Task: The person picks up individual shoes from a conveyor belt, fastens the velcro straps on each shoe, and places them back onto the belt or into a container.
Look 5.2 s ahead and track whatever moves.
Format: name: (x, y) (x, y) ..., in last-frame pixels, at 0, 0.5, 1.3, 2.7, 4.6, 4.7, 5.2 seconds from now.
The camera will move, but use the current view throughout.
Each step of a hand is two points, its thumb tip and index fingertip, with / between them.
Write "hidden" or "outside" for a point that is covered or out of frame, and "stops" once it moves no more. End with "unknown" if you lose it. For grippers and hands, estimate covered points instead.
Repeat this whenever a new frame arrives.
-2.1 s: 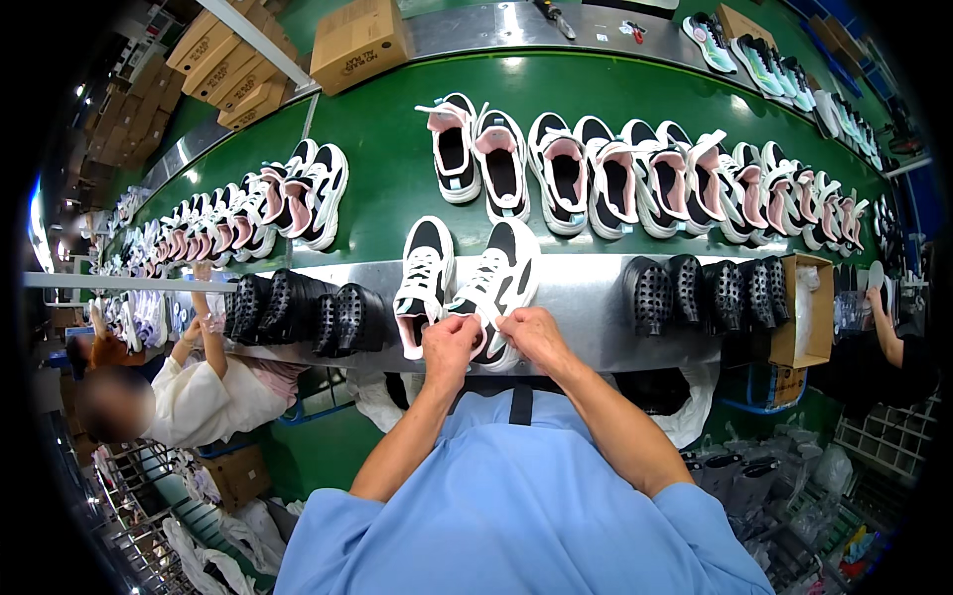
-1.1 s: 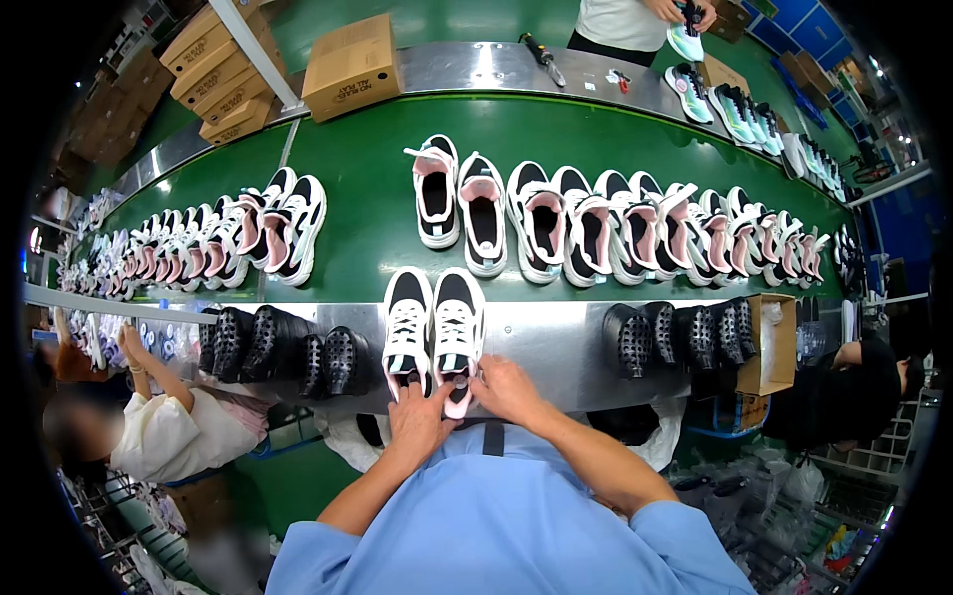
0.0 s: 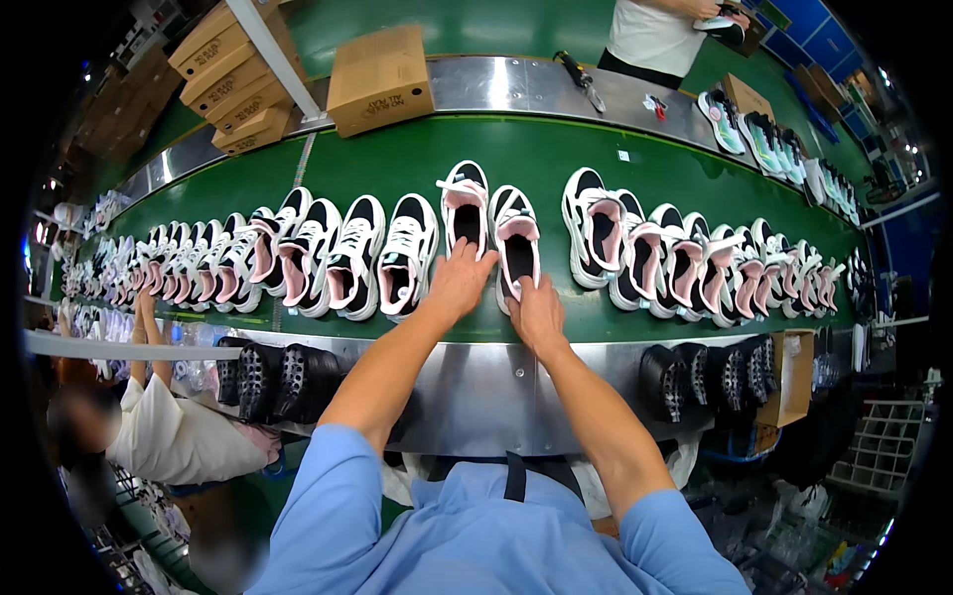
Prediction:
black and white sneaker: (465, 213) (481, 342) (477, 376) (489, 364) (549, 332) (548, 335) (545, 348)
black and white sneaker: (515, 245) (536, 346) (568, 367) (585, 368) (686, 409) stops
black perforated shoe insert: hidden hidden hidden hidden (577, 427) (570, 408) hidden
left hand: (478, 279)/(490, 256) (523, 423)/(527, 405) (536, 347)/(528, 345) (554, 432)/(537, 396) (547, 359)/(530, 341) (553, 347)/(545, 329) (558, 368)/(553, 362)
right hand: (508, 303)/(520, 283) (529, 420)/(545, 403) (755, 389)/(765, 399) (588, 378)/(603, 372) (586, 445)/(614, 435) (584, 429)/(606, 421) (556, 399)/(557, 385)

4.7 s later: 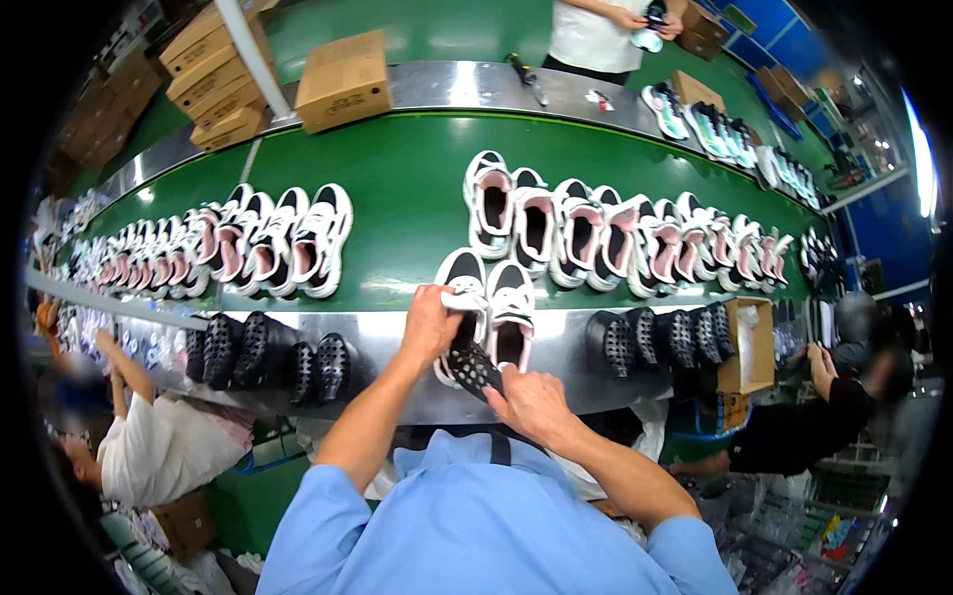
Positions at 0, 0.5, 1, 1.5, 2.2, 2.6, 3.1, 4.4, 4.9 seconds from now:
black and white sneaker: (460, 305) (460, 319) (456, 325) (392, 301) (367, 233) stops
black and white sneaker: (509, 315) (509, 315) (511, 320) (449, 292) (414, 232) stops
black and white sneaker: (488, 204) (488, 204) (488, 204) (488, 204) (482, 219) (448, 329) (439, 347) (439, 347) (490, 325)
black and white sneaker: (532, 222) (532, 222) (532, 222) (532, 222) (528, 222) (516, 311) (522, 316) (530, 312) (533, 325)
left hand: (460, 313)/(451, 296) (466, 333)/(463, 329) (481, 393)/(469, 358) (443, 348)/(441, 332) (493, 276)/(502, 264) (495, 352)/(495, 309) (501, 311)/(496, 298) (521, 357)/(507, 320) (483, 364)/(472, 334)
right hand: (489, 390)/(514, 384) (471, 367)/(472, 353) (528, 357)/(545, 335) (565, 290)/(580, 265) (519, 277)/(530, 273) (517, 386)/(529, 370) (702, 360)/(722, 364) (541, 339)/(553, 330) (546, 352)/(567, 349)

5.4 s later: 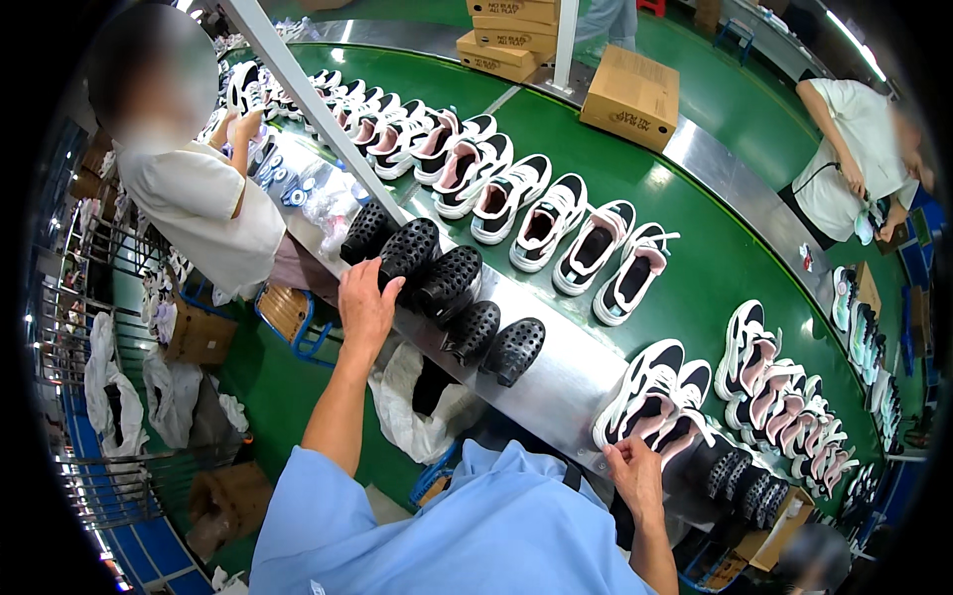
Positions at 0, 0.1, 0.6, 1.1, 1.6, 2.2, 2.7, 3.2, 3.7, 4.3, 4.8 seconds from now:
black and white sneaker: (639, 393) (644, 394) (661, 389) (667, 390) (644, 388) (650, 388) (663, 380) (658, 363) (689, 296) (681, 306) (681, 306)
black and white sneaker: (681, 414) (681, 414) (681, 414) (681, 414) (681, 414) (681, 414) (669, 403) (679, 396) (711, 330) stops
black and white sneaker: (744, 350) (744, 350) (744, 350) (744, 350) (744, 350) (744, 350) (744, 350) (744, 350) (777, 350) (639, 416) (644, 379)
black and white sneaker: (762, 391) (762, 391) (762, 391) (762, 391) (762, 391) (762, 391) (762, 391) (762, 391) (788, 392) (667, 448) (659, 419)
black perforated shoe insert: (408, 251) (414, 236) (597, 433) (628, 450) hidden hidden hidden hidden hidden hidden hidden
left hand: (398, 277)/(378, 254) (407, 279)/(384, 253) (633, 412)/(628, 376) (652, 396)/(657, 376) (640, 393)/(647, 392) (609, 414)/(620, 373) (608, 438)/(645, 430) (636, 435)/(642, 432) (657, 351)/(678, 342) (623, 412)/(621, 378) (643, 425)/(669, 401)
right hand: (611, 447)/(618, 454) (613, 436)/(620, 440) (609, 447)/(604, 432) (632, 477)/(649, 485) (628, 422)/(637, 419) (633, 414)/(644, 423) (648, 443)/(657, 438) (722, 403)/(743, 385) (768, 375)/(776, 374) (605, 481)/(622, 471) (637, 455)/(659, 450)

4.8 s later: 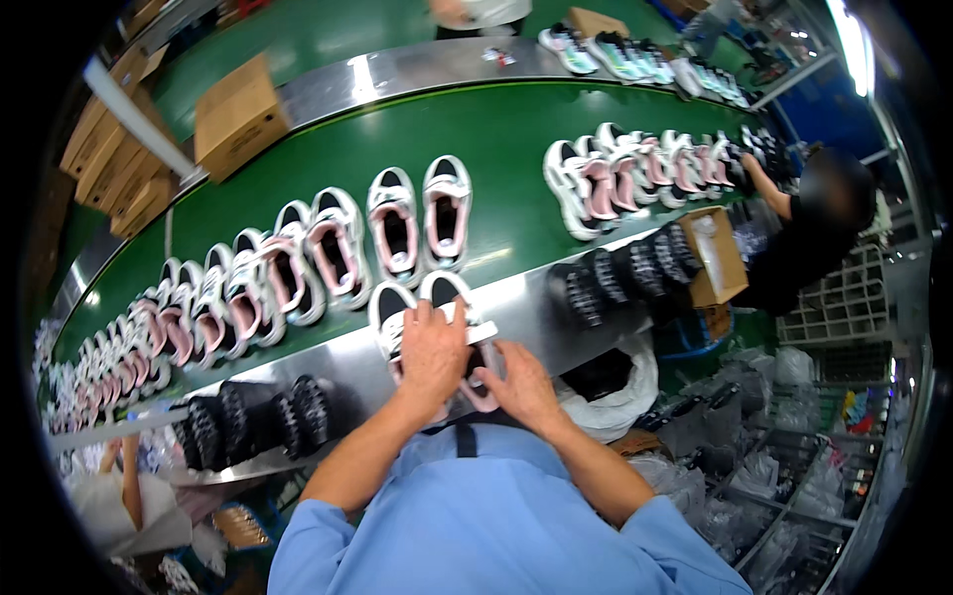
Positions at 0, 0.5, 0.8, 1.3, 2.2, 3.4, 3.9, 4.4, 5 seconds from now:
black and white sneaker: (399, 335) (421, 343) (421, 343) (421, 343) (421, 343) (421, 343) (421, 343) (421, 343) (427, 330)
black and white sneaker: (462, 335) (486, 327) (477, 328) (491, 314) stops
black perforated shoe insert: (645, 268) (665, 260) (615, 277) hidden hidden hidden hidden hidden hidden
black perforated shoe insert: hidden hidden hidden hidden (206, 431) (206, 431) (335, 379) (456, 396) hidden
left hand: (460, 349)/(454, 312) (463, 323)/(456, 314) (459, 320)/(455, 313) (498, 325)/(500, 318) (506, 354)/(475, 314) (239, 458)/(218, 459) (347, 438)/(305, 421) (451, 360)/(441, 344) (441, 346)/(437, 342)
right hand: (488, 371)/(504, 344) (668, 280)/(690, 280) (621, 313)/(642, 314) (510, 357)/(535, 357) (520, 339)/(526, 320) (499, 380)/(515, 378) (399, 396)/(400, 379) (468, 425)/(496, 397) (461, 373)/(469, 358)

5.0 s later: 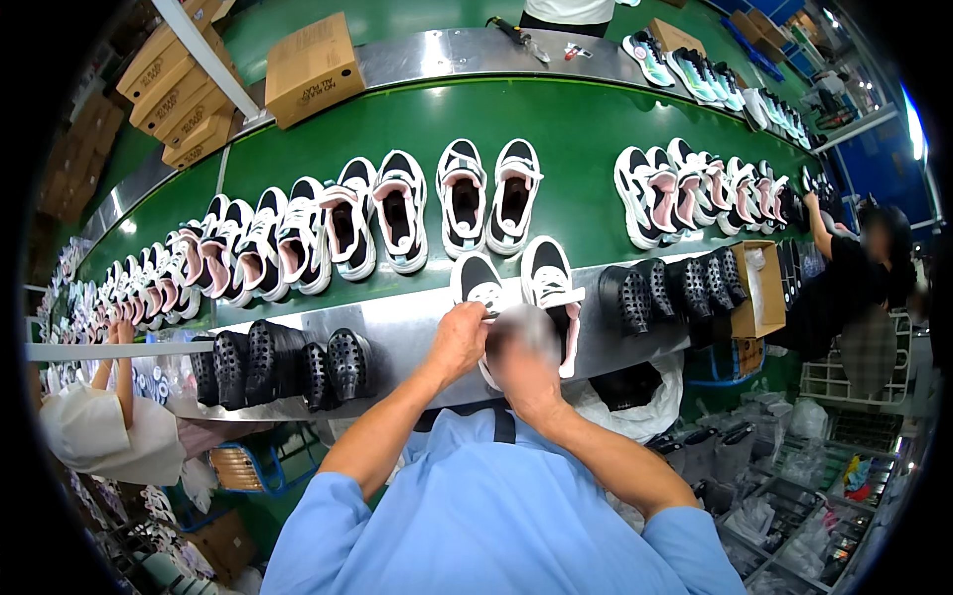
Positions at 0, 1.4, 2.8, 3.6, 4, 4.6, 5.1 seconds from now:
black and white sneaker: (479, 305) (465, 314) (454, 397) (459, 351) (438, 330) stops
black and white sneaker: (551, 302) (551, 302) (551, 302) (551, 302) (530, 302) (527, 314) (534, 309)
left hand: (488, 325)/(485, 320) (470, 359)/(470, 335) (413, 392)/(427, 348) (429, 399)/(411, 368) (509, 319)/(495, 307) (503, 299)/(495, 304) (520, 360)/(528, 342)
right hand: (501, 355)/(512, 342) (487, 317)/(481, 318) (468, 378)/(471, 379) (569, 342)/(588, 330) (538, 324)/(535, 298) (531, 341)/(525, 317) (518, 354)/(534, 357)

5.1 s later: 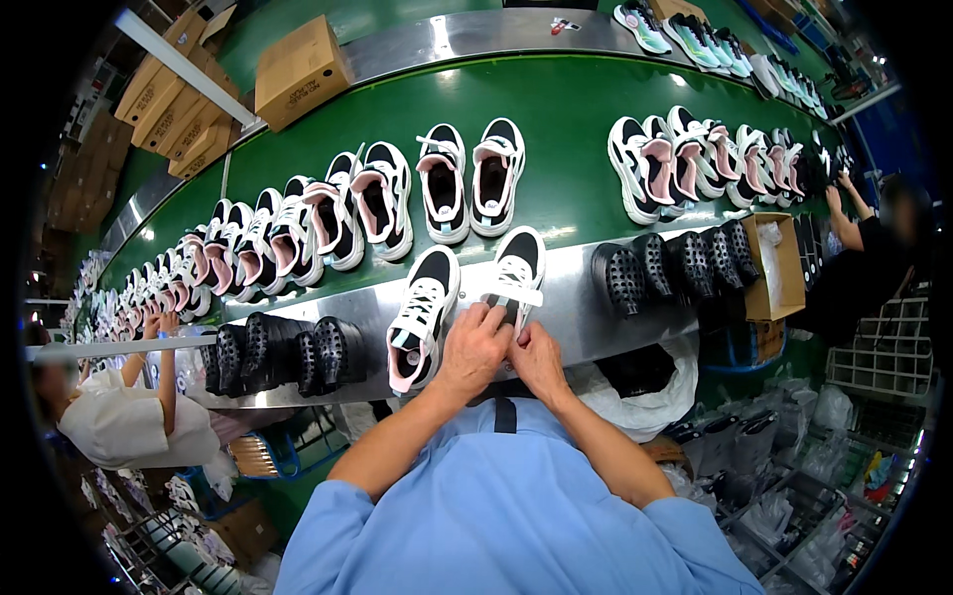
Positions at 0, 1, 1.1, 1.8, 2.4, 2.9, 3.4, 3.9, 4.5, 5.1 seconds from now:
black and white sneaker: (444, 183) (444, 183) (444, 183) (444, 183) (444, 183) (444, 183) (444, 183) (444, 183) (440, 254) (423, 289)
black and white sneaker: (496, 177) (496, 177) (496, 177) (496, 177) (496, 177) (496, 177) (496, 177) (496, 177) (491, 255) (496, 282)
black and white sneaker: (421, 317) (421, 317) (421, 317) (421, 317) (424, 311) (449, 307) (549, 192) (550, 169) stops
black and white sneaker: (511, 290) (513, 293) (513, 293) (504, 291) (497, 295) (497, 294) (605, 193) (593, 168) stops
left hand: (502, 344)/(509, 324) (491, 319)/(484, 329) (491, 319)/(484, 330) (481, 319)/(476, 328) (418, 394)/(424, 369) (445, 380)/(449, 371) (416, 354)/(424, 347) (465, 282)/(467, 246) (490, 314)/(479, 299) (477, 314)/(474, 307)
right hand: (506, 337)/(523, 341) (503, 273)/(506, 285) (502, 277)/(505, 288) (505, 326)/(507, 335) (501, 335)/(518, 318) (489, 397)/(475, 361) (572, 256)/(576, 236) (583, 224)/(571, 194) (625, 333)/(627, 329) (501, 309)/(518, 297)

